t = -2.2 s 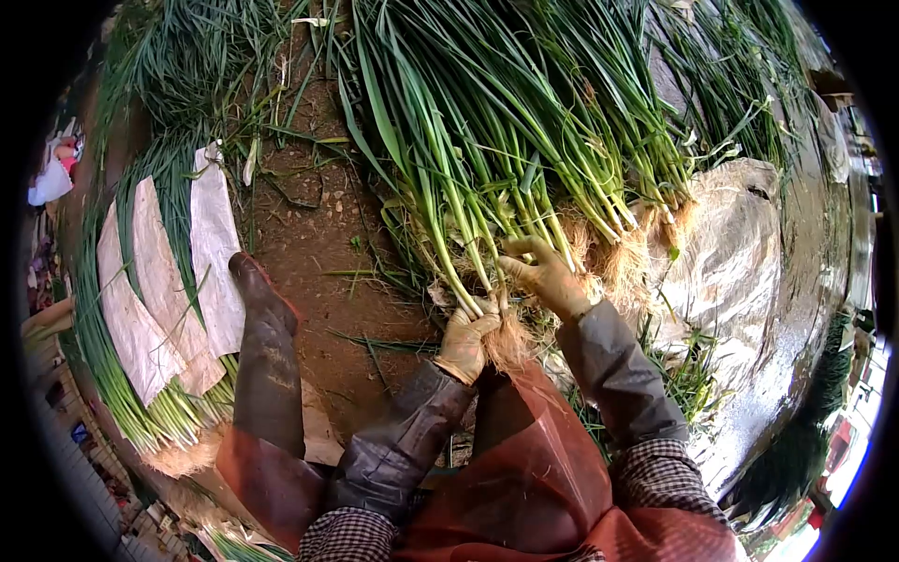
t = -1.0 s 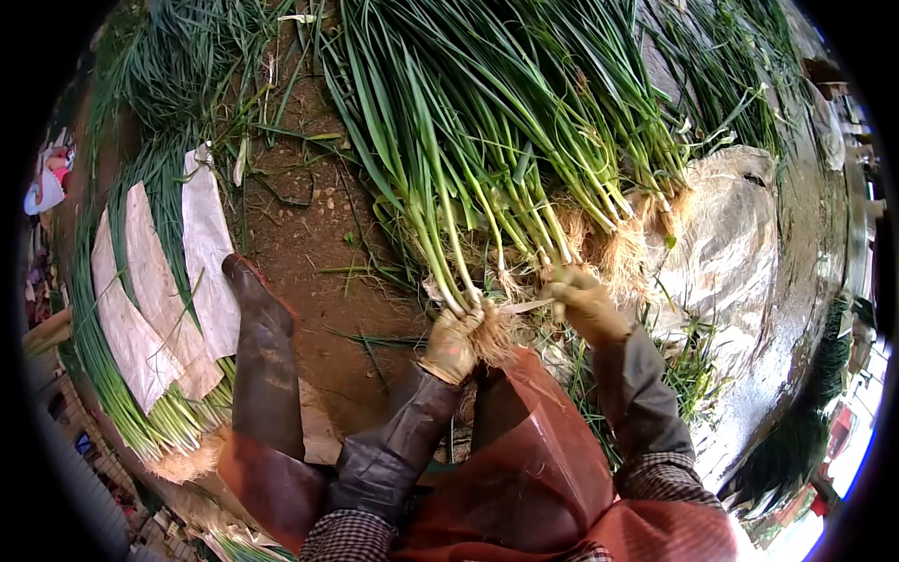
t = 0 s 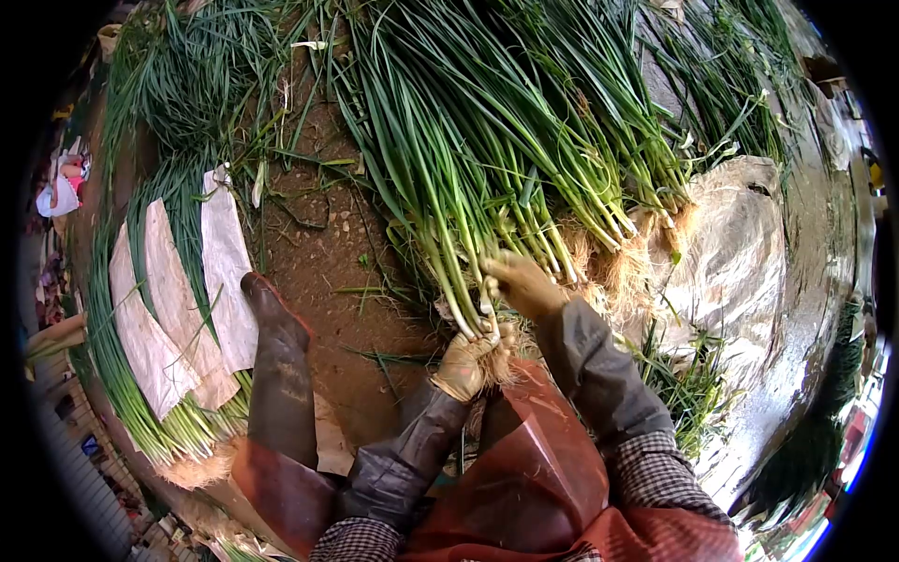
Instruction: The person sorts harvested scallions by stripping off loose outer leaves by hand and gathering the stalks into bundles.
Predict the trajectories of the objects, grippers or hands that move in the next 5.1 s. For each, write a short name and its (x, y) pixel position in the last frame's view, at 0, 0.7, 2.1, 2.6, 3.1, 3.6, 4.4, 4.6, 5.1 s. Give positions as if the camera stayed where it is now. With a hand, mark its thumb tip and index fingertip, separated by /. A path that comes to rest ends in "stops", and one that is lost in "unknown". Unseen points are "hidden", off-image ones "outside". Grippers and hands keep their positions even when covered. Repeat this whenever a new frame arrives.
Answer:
bunch of scallions: (433, 204) (440, 213) (459, 219) (454, 220) (454, 220) (471, 216) (452, 223) stops
left hand: (493, 340)/(500, 326) (516, 334)/(516, 321) (510, 333)/(514, 318) (504, 338)/(511, 321) (506, 333)/(512, 316) (512, 333)/(535, 320) (528, 324)/(530, 316) (524, 327)/(520, 312) (511, 333)/(518, 320)
right hand: (491, 257)/(483, 275) (503, 310)/(517, 310) (549, 285)/(544, 280) (559, 340)/(565, 345) (521, 297)/(517, 308) (625, 309)/(627, 304) (568, 308)/(564, 317) (532, 273)/(542, 278) (535, 305)/(526, 296)

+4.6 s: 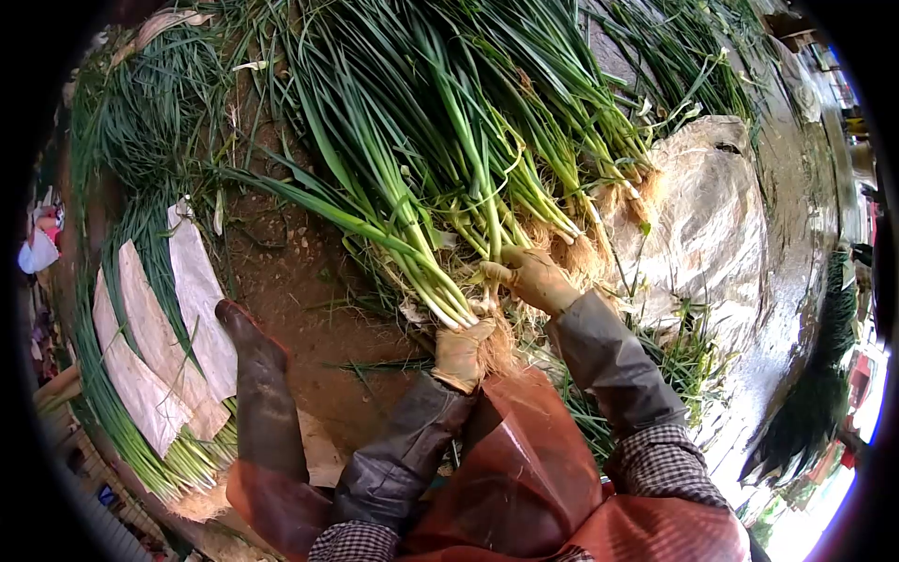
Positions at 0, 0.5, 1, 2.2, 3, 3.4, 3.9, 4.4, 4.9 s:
bunch of scallions: (400, 225) (402, 229) (407, 235) (440, 213) (415, 209) (415, 211) (369, 192) (388, 215) (399, 232)
left hand: (487, 322)/(481, 306) (474, 329)/(480, 315) (480, 329)/(475, 308) (508, 292)/(514, 276) (483, 296)/(487, 285) (472, 283)/(485, 267) (413, 282)/(427, 244) (477, 295)/(477, 278) (485, 301)/(493, 290)
right hand: (484, 266)/(498, 269) (491, 299)/(482, 290) (489, 318)/(504, 315) (617, 384)/(616, 385) (499, 222)/(491, 186) (549, 269)/(547, 265) (653, 377)/(656, 380) (539, 226)/(540, 230) (509, 294)/(515, 296)

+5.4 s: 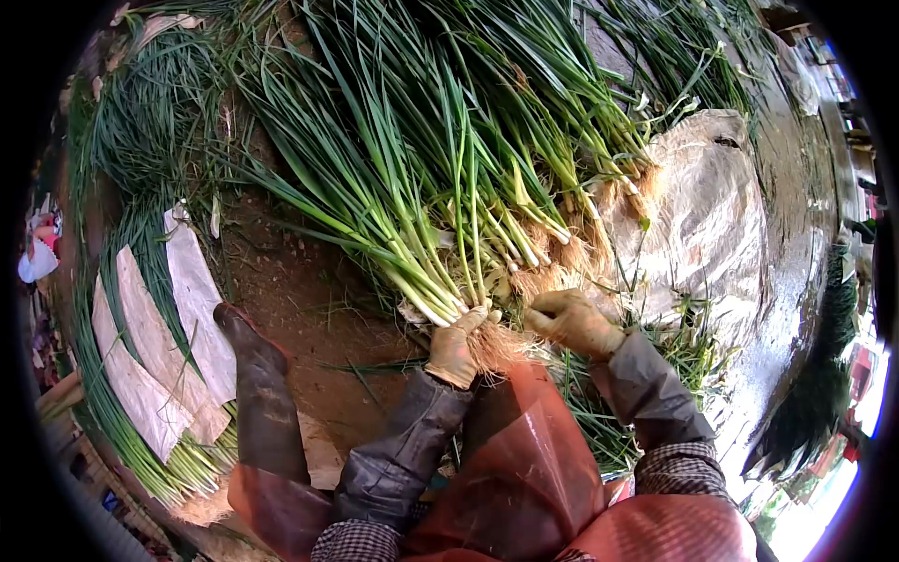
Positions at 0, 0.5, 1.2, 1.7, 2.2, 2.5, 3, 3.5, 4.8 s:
left hand: (480, 309)/(485, 297) (475, 313)/(479, 291) (486, 313)/(486, 291) (463, 328)/(468, 302) (457, 331)/(457, 307) (457, 331)/(462, 305) (458, 344)/(470, 299) (485, 329)/(484, 297) (486, 331)/(484, 301)
right hand: (522, 314)/(528, 317) (544, 342)/(546, 345) (488, 271)/(502, 279) (467, 252)/(471, 255) (558, 275)/(555, 271) (467, 301)/(461, 299) (635, 389)/(635, 388) (533, 211)/(537, 207) (560, 306)/(562, 325)

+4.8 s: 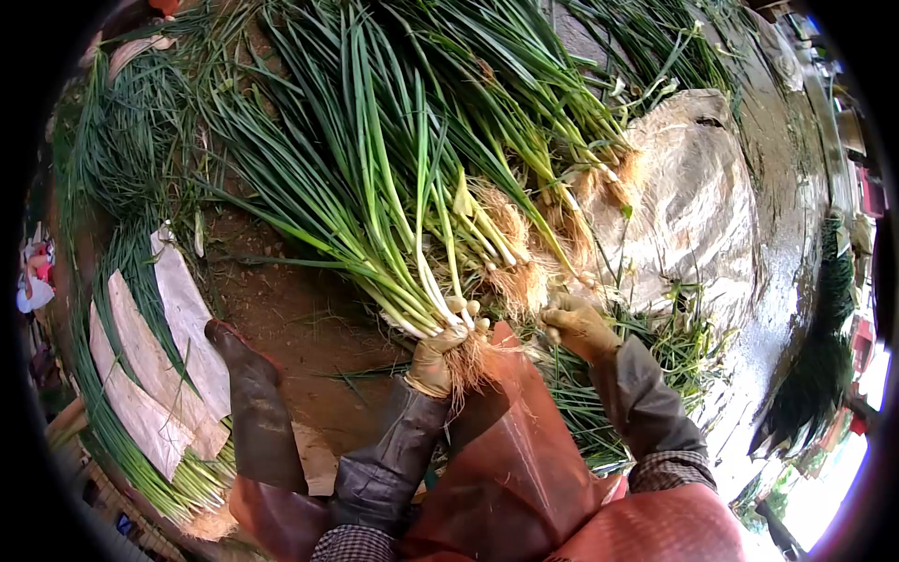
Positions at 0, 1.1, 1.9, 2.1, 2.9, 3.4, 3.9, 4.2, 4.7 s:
bunch of scallions: (386, 246) (385, 243) (392, 246) (403, 245) (379, 227) (160, 461) hidden outside outside
left hand: (462, 333)/(459, 303) (465, 339)/(474, 310) (475, 336)/(480, 309) (484, 334)/(490, 308) (464, 337)/(475, 318) (188, 534)/(165, 502) unknown
right hand: (539, 303)/(542, 322) (550, 293)/(549, 294) (485, 262)/(483, 271) (503, 267)/(495, 272) (473, 313)/(466, 299) outside unknown

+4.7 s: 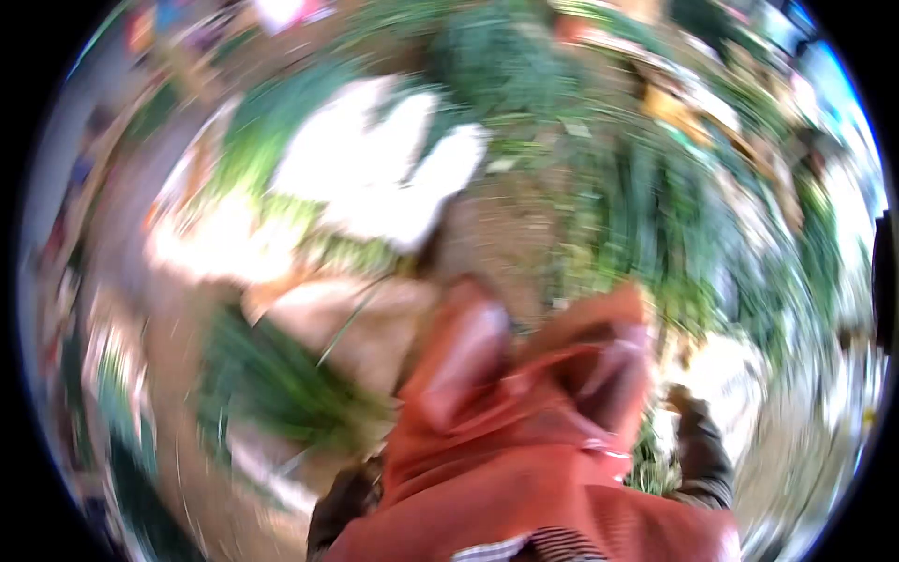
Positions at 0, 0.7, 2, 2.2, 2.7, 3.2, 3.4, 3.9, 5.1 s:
bunch of scallions: hidden hidden (617, 240) (620, 249) (622, 249) (616, 231) (626, 233) (614, 241) (636, 251)
left hand: (371, 416)/(371, 405) (592, 252)/(589, 251) (618, 302)/(619, 301) (610, 318)/(610, 315) (609, 319)/(612, 316) (615, 303)/(620, 296) (624, 292)/(624, 296) (622, 308)/(621, 307) (637, 315)/(639, 307)
right hand: (658, 406)/(659, 399) (632, 320)/(635, 322) (616, 277)/(612, 282) (620, 290)/(621, 297) (630, 260)/(619, 265) (651, 369)/(650, 365) (660, 298)/(662, 298) (625, 275)/(619, 280) (643, 319)/(636, 323)

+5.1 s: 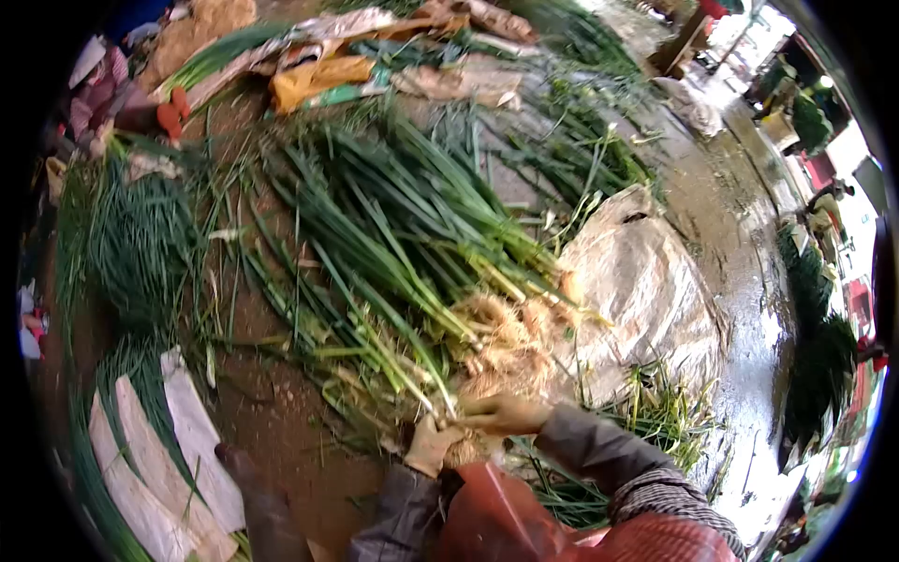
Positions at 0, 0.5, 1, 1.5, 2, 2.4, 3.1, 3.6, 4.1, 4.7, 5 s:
bunch of scallions: (386, 351) (358, 354) (371, 338) (365, 353) (360, 340) (357, 355) (347, 344) (329, 359) (353, 355) (381, 351) (370, 352)
single scallion: hidden hidden hidden hidden hidden hidden hidden hidden hidden (448, 342) (414, 353)
left hand: (464, 427)/(458, 404) (433, 419)/(434, 405) (431, 391)/(435, 382) (429, 414)/(432, 408) (415, 422)/(425, 409) (408, 430)/(415, 419) (422, 420)/(422, 411) (401, 423)/(395, 413) (410, 427)/(403, 419) (445, 422)/(449, 401) (430, 415)/(439, 406)
right hand: (475, 425)/(474, 422) (463, 336)/(467, 325) (437, 361)/(437, 359) (410, 375)/(419, 382) (420, 382)/(414, 377) (425, 401)/(430, 408) (408, 380)/(409, 379) (416, 391)/(419, 399) (462, 399)/(458, 412) (519, 418)/(513, 421) (496, 417)/(486, 417)

